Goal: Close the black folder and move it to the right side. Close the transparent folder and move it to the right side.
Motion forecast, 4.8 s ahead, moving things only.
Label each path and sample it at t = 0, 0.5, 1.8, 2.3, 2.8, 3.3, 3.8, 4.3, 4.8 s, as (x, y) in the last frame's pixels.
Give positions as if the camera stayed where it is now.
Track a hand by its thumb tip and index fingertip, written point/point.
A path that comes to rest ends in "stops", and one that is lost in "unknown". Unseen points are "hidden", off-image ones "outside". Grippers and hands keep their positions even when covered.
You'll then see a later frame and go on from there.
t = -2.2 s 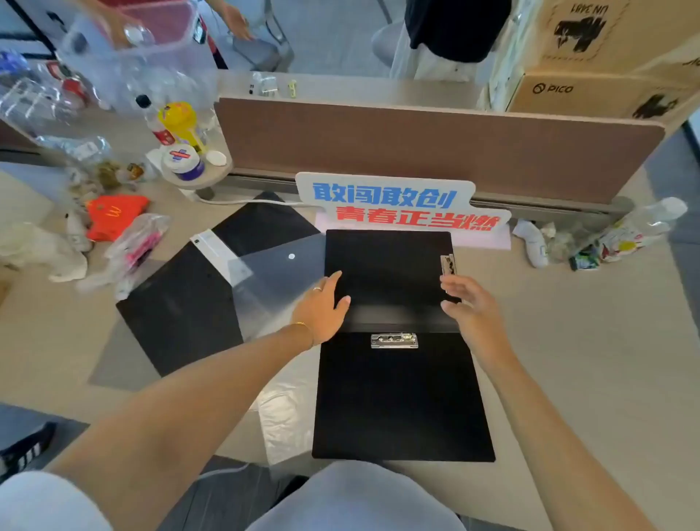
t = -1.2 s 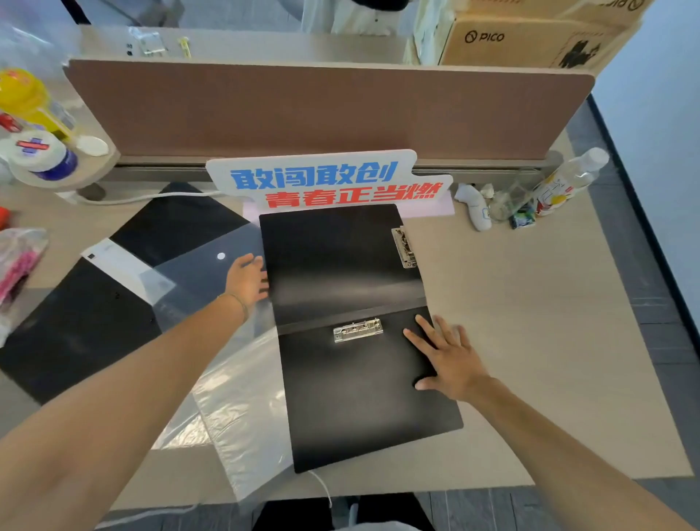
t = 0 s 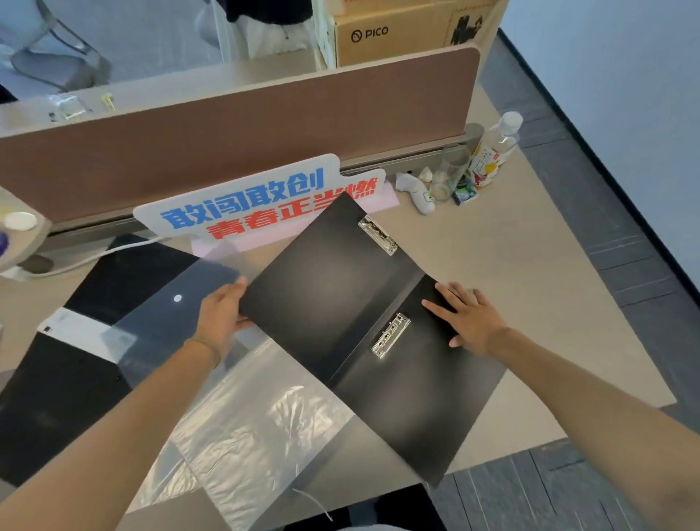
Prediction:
black clip folder: (372, 334) (405, 354) (446, 354) (487, 327) (510, 319) (523, 305) stops
transparent sleeve folder: (230, 383) (230, 383) (230, 383) (230, 383) (230, 383) (230, 383) (242, 381) (231, 375) (249, 374)
left hand: (243, 281)/(253, 287) (354, 293)/(358, 259) (426, 345)/(412, 307) (494, 357)/(483, 303) (446, 322)/(423, 285) (255, 386)/(229, 361) (135, 401)/(123, 394) (108, 386)/(134, 389) (157, 420)/(166, 409)
right hand: (449, 343)/(427, 297) (462, 343)/(463, 325) (503, 363)/(520, 330) (498, 332)/(517, 285) (470, 313)/(476, 278) (350, 355)/(343, 315) (347, 410)/(355, 391) (333, 401)/(360, 375) (338, 357)/(347, 332)

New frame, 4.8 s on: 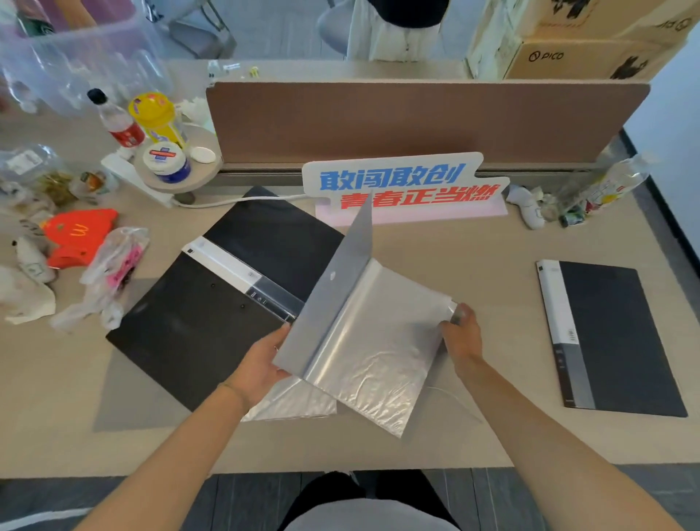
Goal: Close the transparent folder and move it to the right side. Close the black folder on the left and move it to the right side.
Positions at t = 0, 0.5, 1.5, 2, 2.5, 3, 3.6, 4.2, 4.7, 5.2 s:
transparent sleeve folder: (361, 328) (395, 341) (414, 339) (533, 343) (601, 346) (591, 342) (578, 314) stops
black clip folder: (224, 290) (224, 290) (224, 290) (224, 290) (224, 290) (224, 290) (224, 290) (224, 290) (224, 290) (247, 295)
left hand: (292, 343)/(304, 336) (354, 341)/(350, 335) (395, 311)/(390, 301) (496, 314)/(494, 307) (566, 330)/(578, 325) (563, 324)/(567, 317) (536, 301)/(536, 280) (370, 303)/(367, 274) (252, 356)/(241, 335) (248, 360)/(237, 338)
right hand: (445, 333)/(452, 314) (463, 341)/(466, 330) (467, 359)/(469, 345) (615, 340)/(603, 326) (680, 335)/(679, 317) (656, 333)/(666, 313) (615, 314)/(622, 279) (436, 307)/(431, 267) (315, 321)/(311, 303) (280, 312)/(275, 300)

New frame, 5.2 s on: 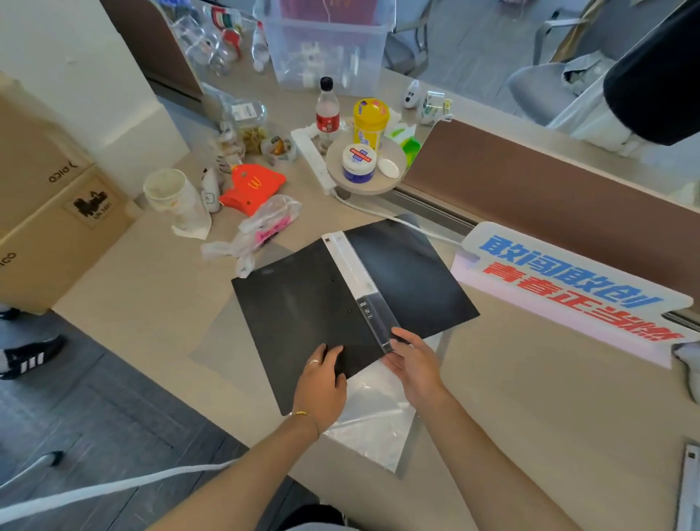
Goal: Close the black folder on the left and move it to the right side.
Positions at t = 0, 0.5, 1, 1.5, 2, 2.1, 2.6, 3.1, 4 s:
black clip folder: (350, 301) (340, 300) (342, 261) (366, 311) (453, 352) (477, 362) (656, 465) outside outside
left hand: (341, 373)/(339, 345) (328, 311)/(312, 296) (337, 302)/(298, 288) (355, 337)/(339, 309) (425, 364)/(430, 342) (456, 369)/(457, 348) (637, 441)/(640, 434) outside outside
right hand: (391, 345)/(391, 331) (396, 338)/(391, 325) (389, 368)/(374, 348) (494, 362)/(475, 346) (541, 376)/(546, 349) (572, 395)/(575, 366) outside outside outside

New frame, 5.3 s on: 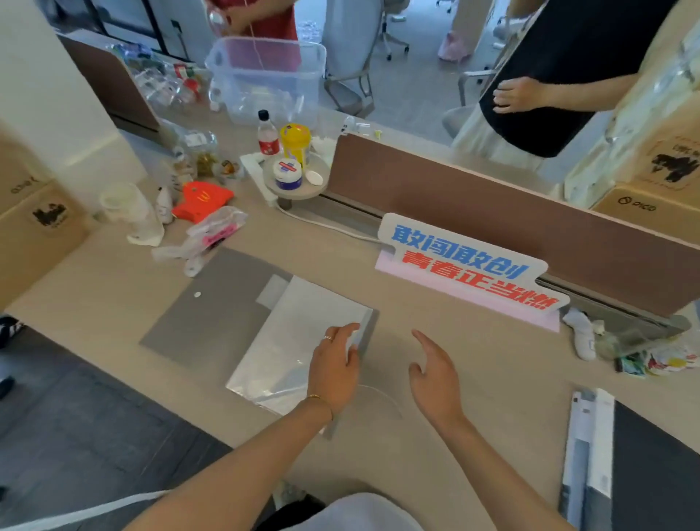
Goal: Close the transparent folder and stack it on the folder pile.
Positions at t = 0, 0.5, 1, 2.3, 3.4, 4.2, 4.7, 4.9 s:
transparent sleeve folder: (262, 334) (262, 334) (288, 344) (290, 336) (326, 358) (333, 350) (421, 358) (482, 378)
left hand: (351, 346)/(359, 325) (215, 346)/(222, 325) (178, 338)/(177, 324) (198, 291)/(200, 290) (278, 347)/(285, 334) (307, 324)/(303, 307) (397, 332)/(395, 305) (462, 353)/(462, 326)
right hand: (417, 372)/(413, 335) (282, 357)/(279, 331) (254, 358)/(243, 330) (247, 291)/(243, 303) (354, 379)/(358, 353) (361, 385)/(363, 359) (474, 382)/(499, 363) (561, 405)/(601, 390)

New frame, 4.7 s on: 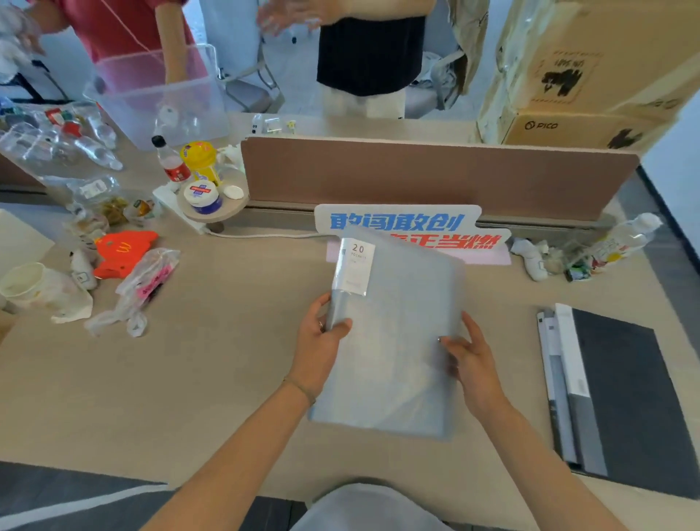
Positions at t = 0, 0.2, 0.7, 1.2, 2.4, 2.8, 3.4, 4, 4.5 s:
black clip folder: (547, 383) hidden hidden hidden hidden hidden (543, 272) hidden hidden
transparent sleeve folder: (559, 385) hidden hidden hidden hidden hidden (531, 280) hidden hidden
black clip folder: (621, 400) (621, 400) hidden hidden hidden hidden (522, 293) hidden hidden
transparent sleeve folder: (392, 334) (465, 332) (651, 382) (640, 399) (572, 388) (576, 352) (528, 319) (440, 319) (413, 307)
left hand: (350, 325)/(340, 299) (416, 323)/(408, 296) (580, 359)/(568, 343) (588, 386)/(575, 358) (575, 364)/(540, 351) (547, 350)/(532, 311) (471, 325)/(461, 292) (411, 303)/(398, 300) (386, 291)/(376, 295)
right hand: (439, 342)/(457, 315) (517, 336)/(546, 309) outside (695, 395)/outside (629, 405)/(630, 394) (634, 371)/(621, 360) (591, 322)/(585, 310) (502, 285)/(487, 289) (462, 282)/(455, 287)

